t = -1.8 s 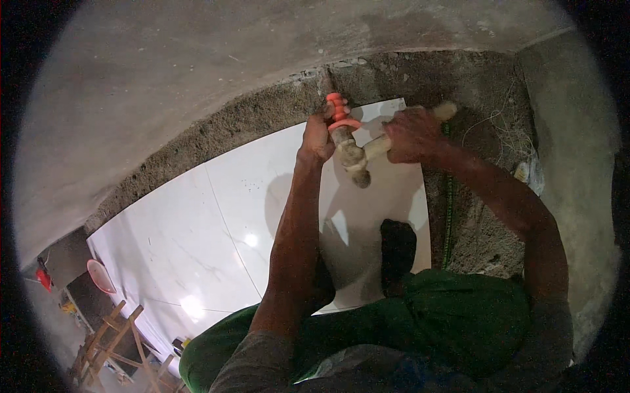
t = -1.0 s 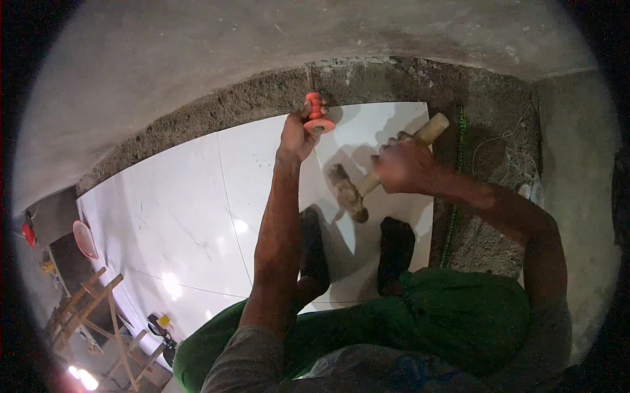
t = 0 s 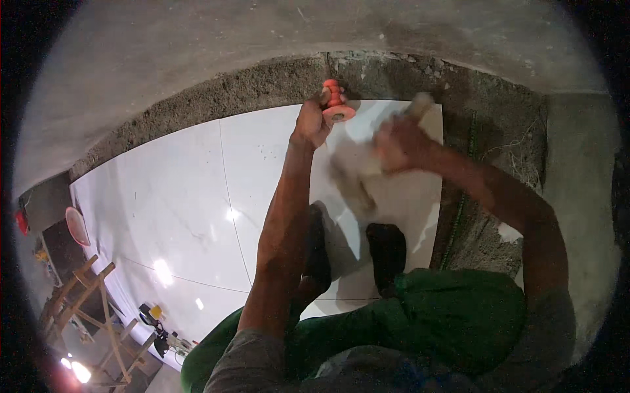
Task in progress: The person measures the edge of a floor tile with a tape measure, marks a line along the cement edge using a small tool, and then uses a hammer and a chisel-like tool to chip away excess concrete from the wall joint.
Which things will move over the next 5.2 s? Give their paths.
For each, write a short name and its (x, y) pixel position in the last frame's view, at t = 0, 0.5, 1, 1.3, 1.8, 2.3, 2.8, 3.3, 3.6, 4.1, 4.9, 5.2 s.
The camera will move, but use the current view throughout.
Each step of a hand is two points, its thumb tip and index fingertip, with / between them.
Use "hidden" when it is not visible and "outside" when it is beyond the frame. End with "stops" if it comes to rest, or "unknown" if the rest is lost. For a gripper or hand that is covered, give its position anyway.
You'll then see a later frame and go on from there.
chisel with orange grip and guard: (333, 92) (313, 102) (308, 99) (312, 96) (295, 104) (304, 103) (311, 104) (311, 95) (315, 94) (319, 83) (280, 102) (281, 102)
ball-peen hammer with wooden handle: (377, 157) (377, 172) (358, 204) (363, 177) (374, 188) (347, 186) (337, 195) (353, 172) (347, 217) (351, 139) (303, 199) (303, 193)
left hand: (325, 89)/(338, 88) (304, 101)/(320, 99) (298, 101)/(313, 99) (311, 91)/(319, 101) (298, 103)/(305, 110) (302, 95)/(309, 96) (306, 88)/(319, 97) (306, 92)/(320, 93) (316, 94)/(319, 93) (315, 80)/(325, 82) (274, 92)/(286, 97) (276, 92)/(287, 96)
right hand: (380, 170)/(373, 156) (387, 179)/(379, 157) (365, 205)/(359, 193) (375, 180)/(375, 165) (386, 196)/(387, 175) (359, 194)/(360, 180) (350, 199)/(348, 182) (363, 175)/(360, 159) (345, 213)/(348, 199) (359, 148)/(365, 137) (308, 199)/(310, 187) (309, 196)/(310, 184)

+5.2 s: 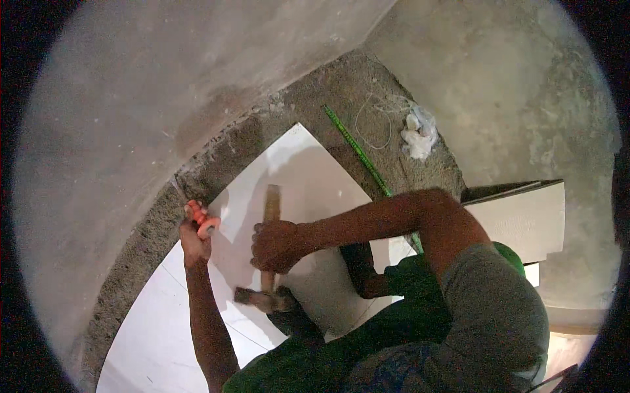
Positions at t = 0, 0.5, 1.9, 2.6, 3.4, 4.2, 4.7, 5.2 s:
chisel with orange grip and guard: (197, 212) (201, 203) (193, 222) (190, 217) (187, 212) (183, 232) stops
ball-peen hammer with wooden handle: (269, 263) (263, 219) (277, 282) (276, 270) (265, 252) (261, 275) (258, 276) (267, 278)
left hand: (187, 207)/(197, 204) (191, 200)/(199, 195) (180, 220)/(195, 215) (180, 214)/(189, 209) (183, 215)/(189, 207) (176, 229)/(186, 223) stops
right hand: (274, 262)/(268, 252) (284, 235)/(272, 225) (275, 278)/(273, 268) (276, 268)/(273, 257) (276, 251)/(267, 242) (269, 273)/(260, 264) (266, 270)/(254, 263) (273, 274)/(266, 265)

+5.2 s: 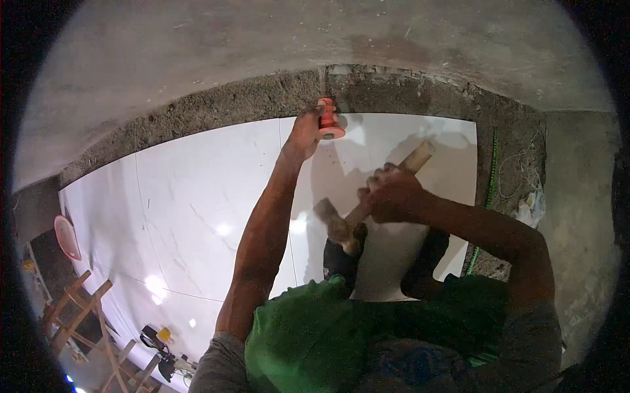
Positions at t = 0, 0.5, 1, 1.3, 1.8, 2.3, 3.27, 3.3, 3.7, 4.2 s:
chisel with orange grip and guard: (326, 109) (331, 109) (323, 107) (328, 103) (328, 103) (331, 102) (311, 108) stops
ball-peen hammer with wooden handle: (366, 206) (365, 215) (372, 181) (372, 211) (363, 157) (367, 213) (370, 189) (367, 188) (350, 222) (352, 223)
left hand: (322, 100)/(332, 106) (326, 98)/(336, 105) (322, 96)/(328, 103) (325, 93)/(334, 99) (326, 98)/(334, 102) (329, 98)/(336, 98) (307, 103)/(316, 105) stops
right hand: (375, 208)/(375, 196) (371, 211)/(371, 200) (380, 182)/(379, 168) (377, 204)/(371, 190) (374, 162)/(377, 151) (378, 210)/(372, 199) (379, 191)/(378, 181) (376, 190)/(374, 180) (357, 220)/(354, 210) (359, 223)/(353, 212)

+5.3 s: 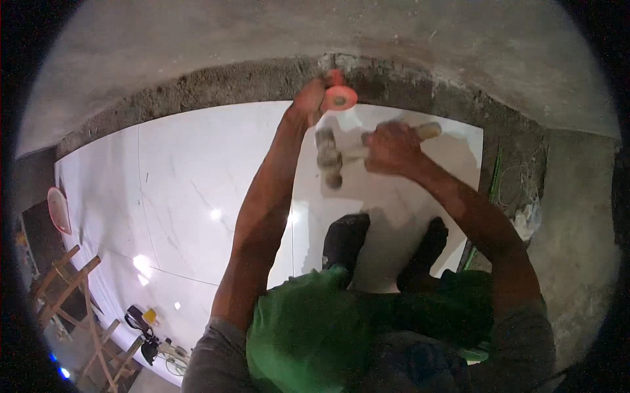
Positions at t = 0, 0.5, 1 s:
chisel with orange grip and guard: (336, 84) (316, 96) (315, 96)
ball-peen hammer with wooden handle: (363, 150) (359, 175) (346, 196)
left hand: (331, 88)/(342, 93) (313, 94)/(322, 93) (313, 91)/(323, 92)
right hand: (376, 161)/(378, 148) (366, 181)/(365, 168) (360, 191)/(359, 178)

